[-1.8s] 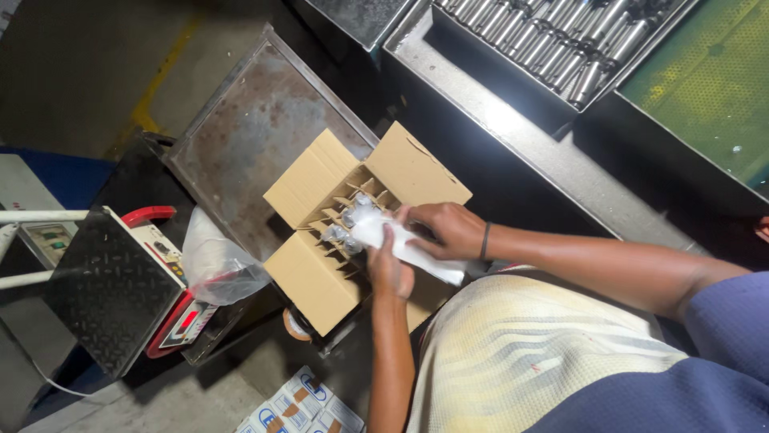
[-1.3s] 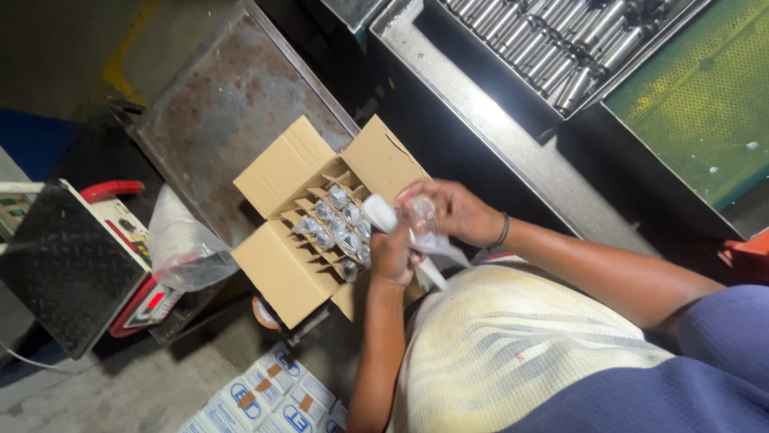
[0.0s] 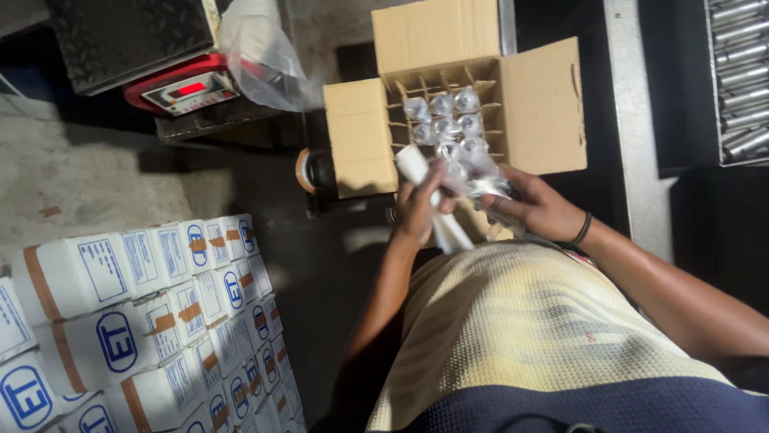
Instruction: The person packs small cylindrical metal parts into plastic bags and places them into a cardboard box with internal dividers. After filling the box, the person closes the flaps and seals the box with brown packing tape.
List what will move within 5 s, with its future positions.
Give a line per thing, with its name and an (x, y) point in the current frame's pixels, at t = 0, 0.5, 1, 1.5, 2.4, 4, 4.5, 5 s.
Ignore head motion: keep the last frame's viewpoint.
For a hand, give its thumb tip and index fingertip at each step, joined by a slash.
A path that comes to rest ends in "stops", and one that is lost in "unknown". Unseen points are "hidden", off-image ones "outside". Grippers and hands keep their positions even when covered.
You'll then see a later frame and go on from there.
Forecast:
folded stack of white plastic bags: (433, 202) (381, 226) (435, 194) (504, 144) (488, 149) (423, 175) (462, 142) (483, 158)
clear plastic bag: (473, 177) (421, 144) hidden hidden hidden hidden hidden hidden
steel cylinder: (483, 185) (428, 138) hidden hidden hidden hidden hidden hidden
clear plastic bag: hidden hidden hidden hidden hidden (482, 175) (490, 149) (513, 156)
left hand: (438, 166)/(442, 163) (379, 188)/(378, 196) (421, 162)/(426, 145) (513, 150)/(499, 157) (512, 147)/(501, 158) (449, 152)/(442, 149) (485, 146)/(466, 156) (509, 156)/(494, 163)
right hand: (490, 191)/(482, 171) (424, 159)/(425, 144) (457, 156)/(461, 152) (580, 158)/(591, 106) (699, 100)/(695, 95) (494, 150)/(502, 147) unknown

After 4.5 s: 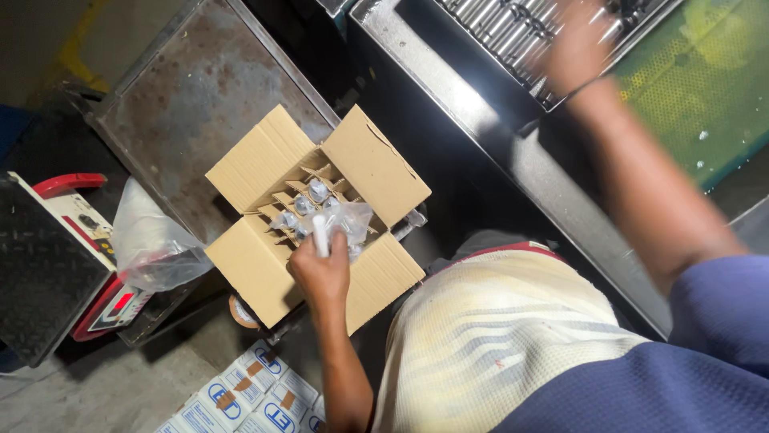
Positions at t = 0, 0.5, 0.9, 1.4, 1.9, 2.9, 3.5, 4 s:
folded stack of white plastic bags: (321, 236) (342, 240) (345, 230) (322, 313) (323, 310) (343, 225) (351, 213) (328, 296)
clear plastic bag: (347, 225) (365, 222) (353, 210) (296, 262) (310, 269) hidden hidden hidden
steel cylinder: hidden hidden (399, 208) (304, 251) (311, 270) hidden hidden hidden
clear plastic bag: hidden hidden hidden hidden hidden (368, 214) (369, 198) (336, 249)
steel cylinder: hidden hidden hidden hidden hidden hidden (436, 155) (351, 251)
left hand: (339, 228)/(334, 241) (358, 227)/(356, 235) (362, 222)/(369, 229) (286, 289)/(300, 289) (309, 294)/(316, 282) (357, 216)/(349, 229) (361, 205)/(358, 212) (305, 266)/(308, 261)

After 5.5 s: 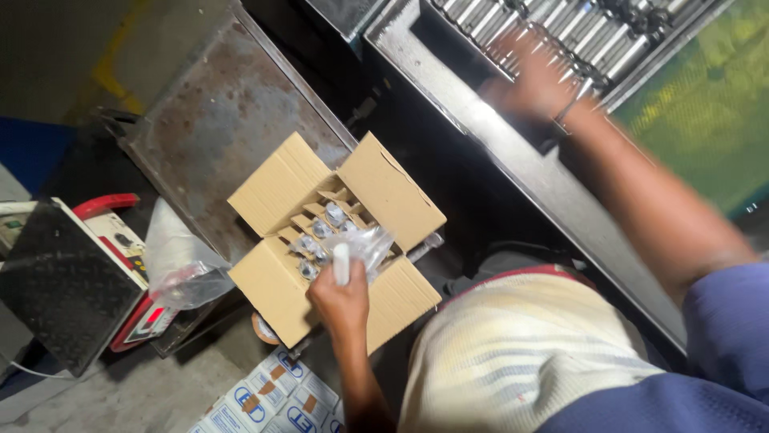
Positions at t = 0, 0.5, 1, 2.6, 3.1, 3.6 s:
folded stack of white plastic bags: (341, 263) (351, 274) (352, 274) (372, 297) (358, 250) (351, 263)
steel cylinder: hidden outside (472, 117) hidden hidden hidden
clear plastic bag: hidden hidden hidden (375, 282) (377, 234) (370, 240)
left hand: (358, 256)/(355, 268) (362, 260)/(363, 272) (361, 265)/(361, 269) (345, 278)/(345, 261) (374, 246)/(368, 252) (360, 251)/(365, 258)
right hand: (488, 96)/(494, 50) (576, 3)/outside (485, 111)/(491, 128) (360, 266)/(364, 261) (437, 176)/(432, 141) unknown

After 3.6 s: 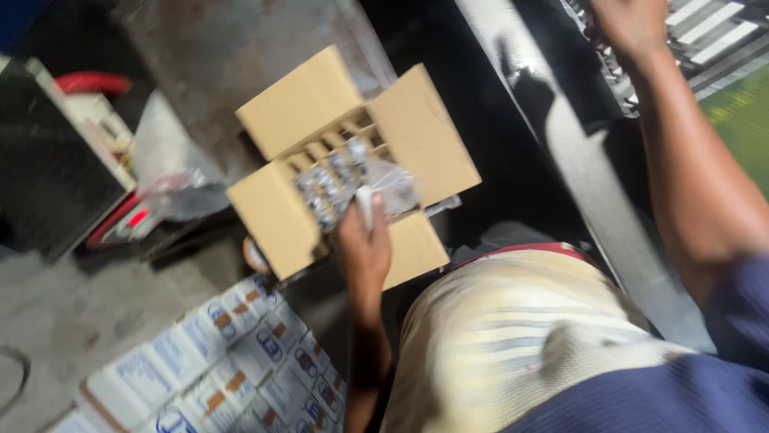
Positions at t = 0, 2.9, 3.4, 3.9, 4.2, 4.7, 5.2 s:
folded stack of white plastic bags: (365, 208) (422, 221) (343, 239) (372, 236) (383, 215) (384, 251) (281, 280)
clear plastic bag: hidden (453, 213) (391, 213) (412, 215) (396, 193) (351, 240) (328, 234)
steel cylinder: hidden hidden hidden hidden (443, 196) (374, 215) (347, 235)
left hand: (378, 197)/(381, 206) (435, 188)/(437, 196) (374, 224)/(366, 235) (387, 230)/(381, 233) (396, 216)/(389, 215) (372, 254)/(369, 243) (283, 249)/(293, 248)

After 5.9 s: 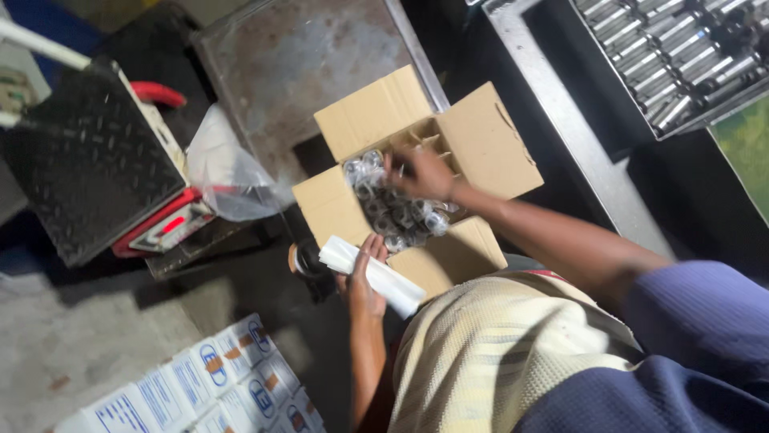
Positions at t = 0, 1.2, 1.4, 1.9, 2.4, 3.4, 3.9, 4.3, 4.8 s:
folded stack of white plastic bags: (371, 275) (456, 206) (469, 207) (466, 193) (457, 226) (427, 241) (461, 196) (456, 210) (498, 211)
clear plastic bag: hidden (485, 188) (498, 183) (496, 181) (443, 209) hidden hidden hidden hidden
steel cylinder: hidden hidden hidden (593, 150) (451, 207) hidden hidden hidden hidden
clear plastic bag: hidden hidden hidden hidden hidden hidden (481, 190) (480, 192) (457, 188)
left hand: (369, 248)/(370, 238) (476, 192)/(463, 210) (487, 194)/(477, 204) (484, 183)/(476, 191) (464, 220)/(464, 223) (415, 223)/(413, 206) (477, 196)/(465, 202) (475, 196)/(465, 208) (502, 196)/(502, 198)
right hand: (386, 187)/(388, 176) (743, 26)/outside (755, 18)/outside (646, 149)/(624, 147) (482, 211)/(469, 186) (435, 218)/(445, 212) (540, 170)/(536, 130) unknown

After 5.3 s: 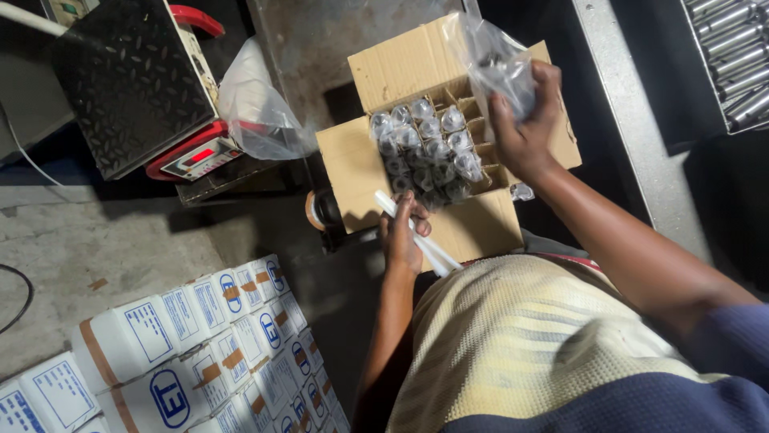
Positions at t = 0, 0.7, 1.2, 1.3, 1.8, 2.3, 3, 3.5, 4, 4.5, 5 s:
folded stack of white plastic bags: (417, 235) (444, 202) (460, 166) (464, 173) (488, 165) (443, 217) (453, 209) (516, 164) (505, 172) (489, 177) (495, 179)
clear plastic bag: hidden (500, 185) (489, 176) (496, 179) (519, 164) (498, 184) hidden hidden hidden hidden hidden
steel cylinder: hidden hidden hidden hidden (623, 127) (519, 189) hidden hidden hidden hidden hidden
clear plastic bag: hidden hidden hidden hidden hidden hidden hidden (551, 173) (530, 166) (520, 168) (461, 170)
left hand: (409, 195)/(410, 204) (459, 170)/(460, 165) (482, 161)/(470, 172) (485, 163)/(474, 174) (506, 156)/(502, 160) (439, 172)/(449, 186) (451, 188)/(451, 172) (536, 167)/(524, 173) (527, 163)/(511, 172) (512, 166)/(501, 174) (510, 173)/(511, 178)
right hand: (492, 95)/(502, 71) (513, 161)/(511, 161) (761, 80)/(754, 39) unknown

